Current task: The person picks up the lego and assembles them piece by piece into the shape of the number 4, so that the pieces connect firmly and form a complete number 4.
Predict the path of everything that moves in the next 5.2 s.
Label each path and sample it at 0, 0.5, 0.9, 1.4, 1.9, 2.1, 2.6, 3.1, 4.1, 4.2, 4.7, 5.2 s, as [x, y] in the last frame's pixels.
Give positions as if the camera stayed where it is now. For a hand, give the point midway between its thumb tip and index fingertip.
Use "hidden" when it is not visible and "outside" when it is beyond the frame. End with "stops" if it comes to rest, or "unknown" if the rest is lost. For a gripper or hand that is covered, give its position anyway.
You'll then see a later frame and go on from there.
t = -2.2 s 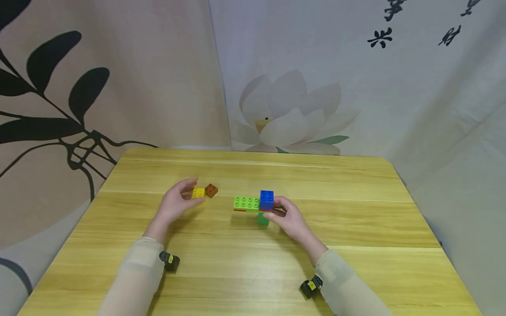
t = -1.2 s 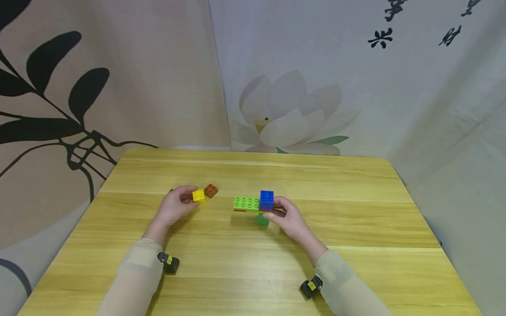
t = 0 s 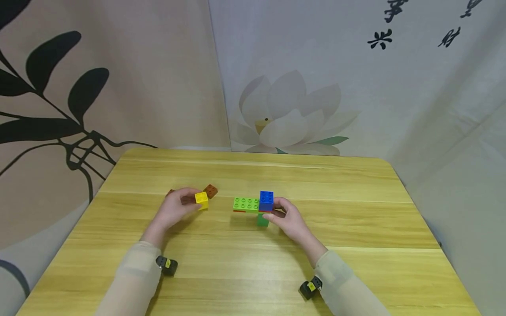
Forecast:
yellow lego brick: [202, 200] [215, 193] [231, 190] [239, 195] [240, 197] stops
left hand: [196, 199] [211, 192] [227, 189] [234, 193] [237, 195] stops

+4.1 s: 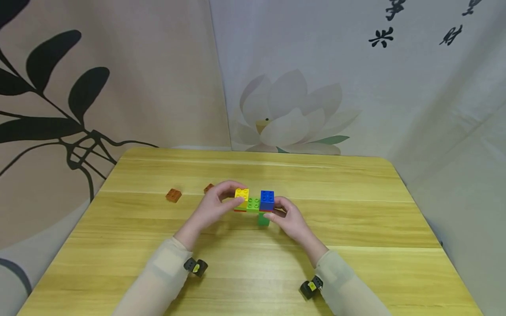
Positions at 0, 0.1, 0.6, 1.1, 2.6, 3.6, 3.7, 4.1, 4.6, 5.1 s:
left hand: [240, 194] [240, 194] [240, 194] [241, 194] [176, 181] [170, 194] [171, 194] [171, 196] stops

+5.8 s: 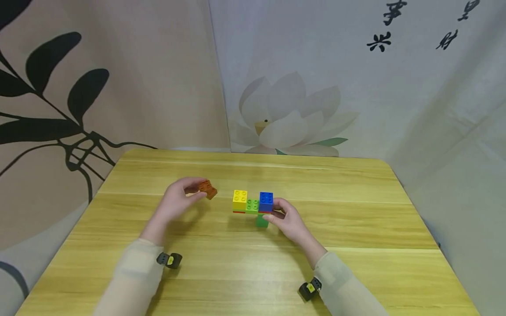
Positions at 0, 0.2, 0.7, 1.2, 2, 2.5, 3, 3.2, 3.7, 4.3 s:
brown lego brick: [205, 187] [215, 184] [242, 182] [261, 188] [267, 193] stops
left hand: [201, 187] [211, 184] [238, 182] [258, 188] [264, 193] stops

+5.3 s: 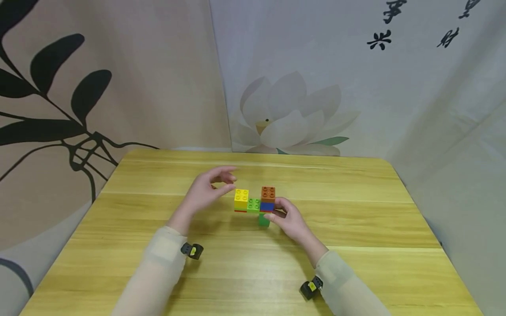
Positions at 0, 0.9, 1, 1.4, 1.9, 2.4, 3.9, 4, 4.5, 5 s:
brown lego brick: [211, 191] [211, 191] [211, 191] [212, 191] [212, 194] [212, 196] [223, 183] [226, 181] [238, 185] [242, 189]
left hand: [231, 177] [209, 184] [208, 185] [210, 189] [208, 193] [207, 196] [218, 184] [221, 182] [235, 185] [239, 190]

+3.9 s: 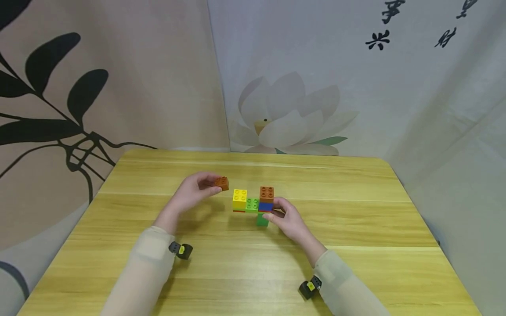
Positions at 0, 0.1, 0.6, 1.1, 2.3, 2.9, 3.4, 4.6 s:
brown lego brick: [221, 183] [224, 182] [236, 186] [240, 190] stops
left hand: [217, 184] [219, 183] [233, 185] [237, 190] [238, 197] [239, 197] [239, 198] [237, 194]

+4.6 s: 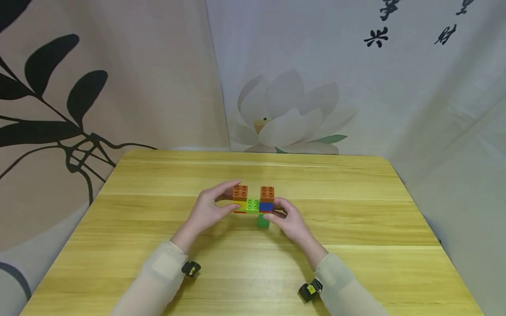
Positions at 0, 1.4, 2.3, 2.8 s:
yellow lego brick: [241, 205] [245, 198] [247, 193] [251, 193]
brown lego brick: [267, 194] [271, 185] stops
brown lego brick: [240, 192] [245, 184] [246, 181] [250, 182]
right hand: [261, 209] [265, 204] [269, 202] [270, 199]

